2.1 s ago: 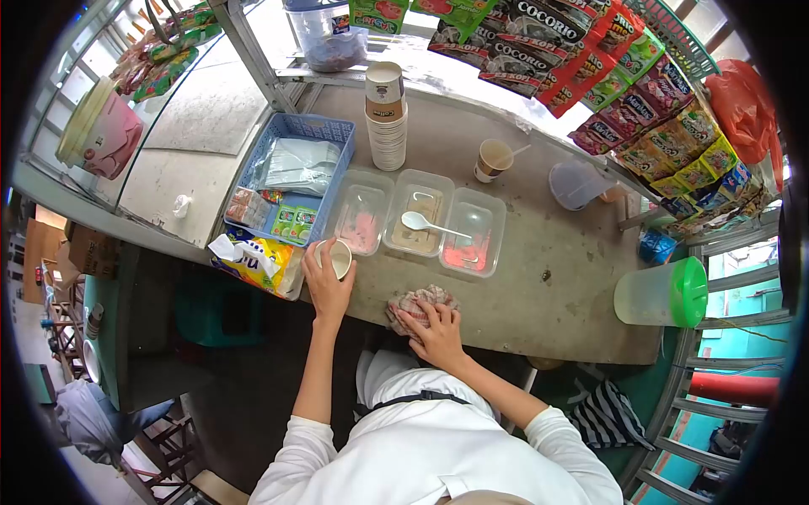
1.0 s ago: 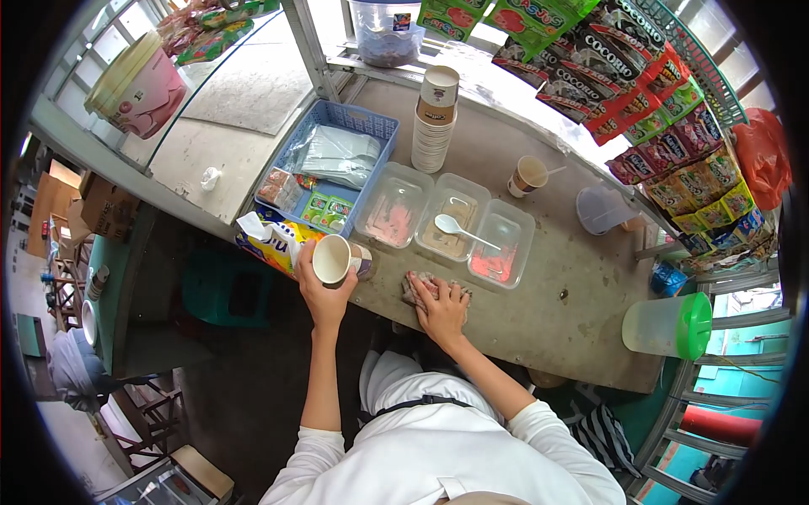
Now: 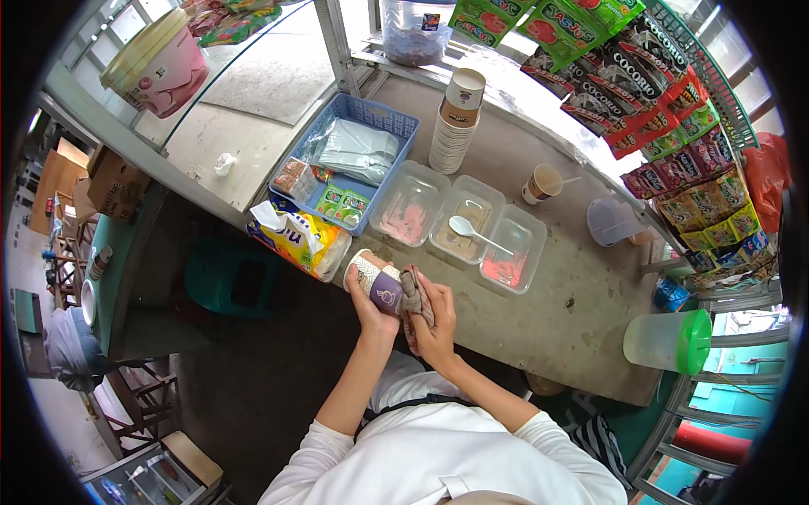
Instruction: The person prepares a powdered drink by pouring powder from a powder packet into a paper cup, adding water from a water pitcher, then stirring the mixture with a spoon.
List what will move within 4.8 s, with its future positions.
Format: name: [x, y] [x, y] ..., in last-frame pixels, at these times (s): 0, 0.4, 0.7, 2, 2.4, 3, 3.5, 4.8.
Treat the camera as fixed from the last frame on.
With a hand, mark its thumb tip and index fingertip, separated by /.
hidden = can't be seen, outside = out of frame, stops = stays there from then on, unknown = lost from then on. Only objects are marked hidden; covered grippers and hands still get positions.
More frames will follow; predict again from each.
paper cup with purple and brown print: [377, 282] [370, 283] [375, 285] [372, 286] [375, 286] [382, 288] [382, 293] [281, 313]
brownish cleaning cloth: [415, 300] [428, 308] [419, 309] [429, 317] [429, 313] [432, 311] [427, 309] [424, 282]
left hand: [349, 265]/[371, 257] [333, 269]/[355, 258] [340, 272]/[366, 259] [338, 272]/[356, 260] [346, 274]/[365, 261] [352, 277]/[379, 257] [377, 299]/[368, 255] [251, 329]/[264, 289]
right hand: [412, 312]/[419, 276] [423, 320]/[424, 287] [415, 321]/[420, 286] [426, 337]/[426, 298] [431, 329]/[428, 291] [430, 319]/[429, 284] [434, 324]/[428, 287] [418, 292]/[414, 259]

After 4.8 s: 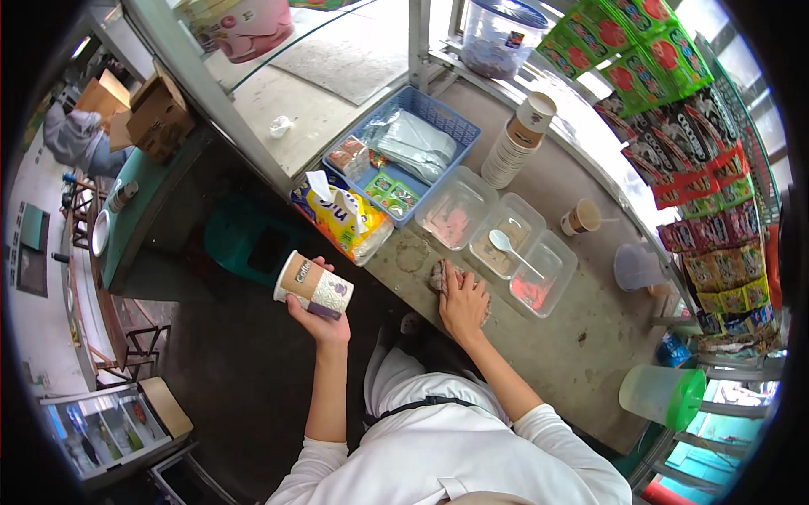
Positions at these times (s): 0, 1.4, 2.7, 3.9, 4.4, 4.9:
paper cup with purple and brown print: [315, 285] [397, 246] [412, 251] stops
brownish cleaning cloth: [455, 287] [500, 335] [508, 355] [636, 337] [629, 323] [622, 338]
left hand: [279, 295]/[300, 258] [414, 256]/[378, 226] [429, 261]/[403, 236] [512, 327]/[508, 311] stops
right hand: [446, 295]/[451, 262] [494, 344]/[508, 316] [500, 363]/[517, 339] [642, 329]/[653, 325] [624, 322]/[634, 308] [621, 337]/[631, 322]

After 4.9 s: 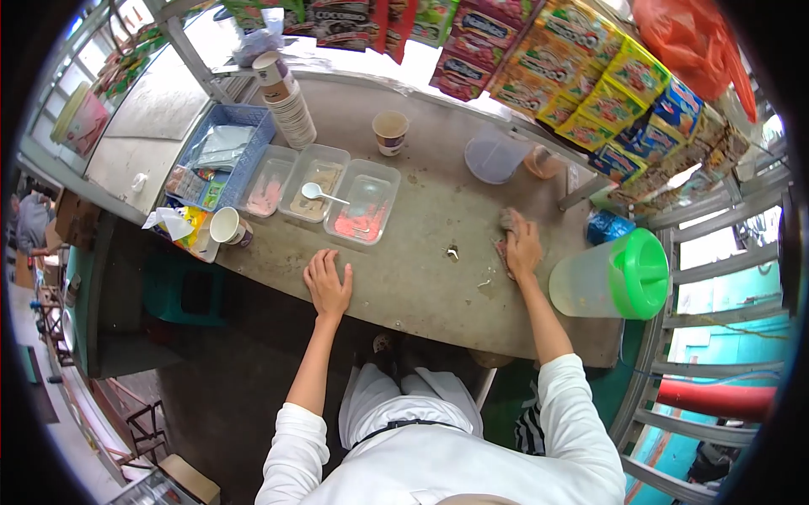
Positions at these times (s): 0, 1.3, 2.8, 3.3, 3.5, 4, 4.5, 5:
brownish cleaning cloth: [511, 234] [437, 171] [421, 293] [509, 272] [448, 250] [486, 227] [502, 267] [406, 326]
right hand: [509, 233]/[512, 212] [422, 172]/[422, 150] [404, 296]/[413, 274] [504, 256]/[518, 237] [433, 248]/[443, 223] [482, 215]/[487, 198] [499, 260]/[502, 244] [397, 331]/[395, 314]

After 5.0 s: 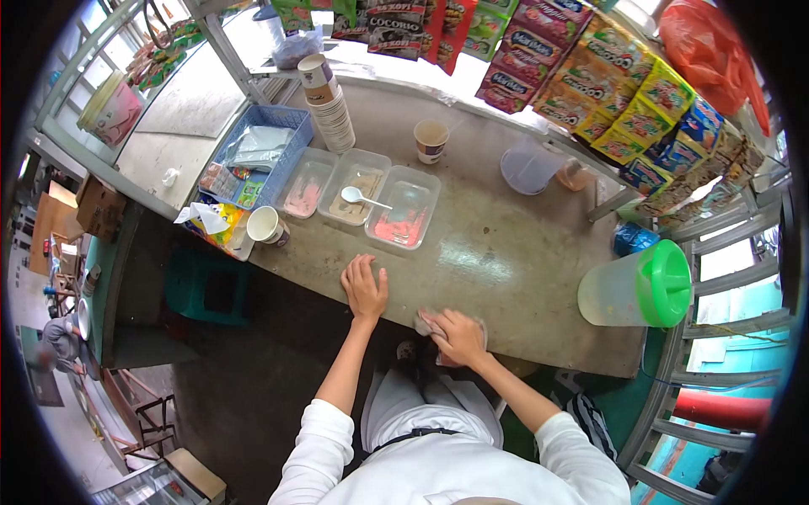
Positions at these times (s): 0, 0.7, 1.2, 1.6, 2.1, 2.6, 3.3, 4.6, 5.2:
brownish cleaning cloth: [442, 331] [519, 322] [490, 219] [460, 327] [473, 208] [408, 294] [433, 269] [498, 293] [492, 279]
clear plastic container with bright pink-red powder: [403, 208] [403, 208] [403, 208] [402, 208] [393, 281] [314, 326] [320, 331] [405, 211] [405, 211]
left hand: [383, 270]/[371, 257] [384, 271]/[374, 258] [386, 270]/[371, 256] [387, 234]/[369, 229] [373, 316]/[361, 300] [309, 367]/[294, 353] [314, 370]/[296, 353] [390, 253]/[364, 243] [387, 278]/[375, 262]
right hand: [433, 336]/[432, 319] [509, 334]/[519, 308] [475, 217]/[478, 195] [452, 337]/[452, 319] [470, 202]/[474, 182] [411, 300]/[400, 281] [436, 274]/[428, 255] [494, 295]/[500, 274] [488, 283]/[495, 262]

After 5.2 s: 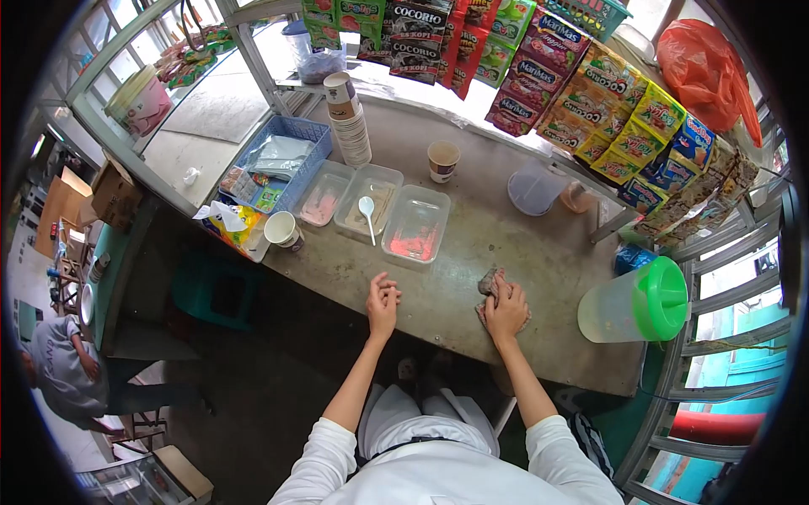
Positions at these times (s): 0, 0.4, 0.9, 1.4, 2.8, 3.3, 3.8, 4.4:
brownish cleaning cloth: [496, 293] [495, 286] [538, 358] [543, 354] [571, 325] [577, 318] [549, 336] [544, 321]
left hand: [395, 287]/[385, 271] [405, 293]/[405, 289] [451, 327]/[457, 318] [468, 336]/[475, 322] [460, 322]/[464, 312] stops
right hand: [491, 297]/[498, 277] [490, 290]/[498, 271] [531, 356]/[544, 342] [535, 347]/[548, 336] [573, 319]/[584, 314] [574, 312]/[588, 306] [541, 337]/[554, 322] [536, 321]/[545, 306]

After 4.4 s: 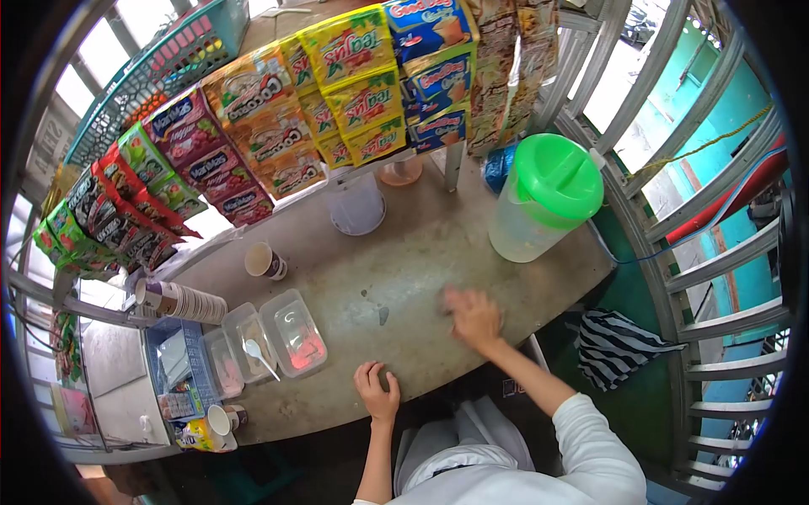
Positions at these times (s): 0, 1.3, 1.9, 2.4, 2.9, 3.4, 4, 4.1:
brownish cleaning cloth: [464, 308] [375, 326] [379, 353] [373, 378] [401, 378] [382, 395] [400, 375] [436, 362]
left hand: [389, 375]/[381, 367] [305, 396]/[295, 393] [311, 379]/[292, 371] [325, 413]/[311, 405] [399, 455]/[385, 447] [442, 473]/[450, 475] [306, 434]/[293, 433] [308, 409]/[294, 407]
right hand: [456, 314]/[453, 295] [376, 332]/[362, 319] [379, 357]/[365, 342] [373, 383]/[360, 373] [407, 380]/[393, 370] [390, 398]/[373, 388] [397, 383]/[385, 366] [437, 366]/[428, 347]

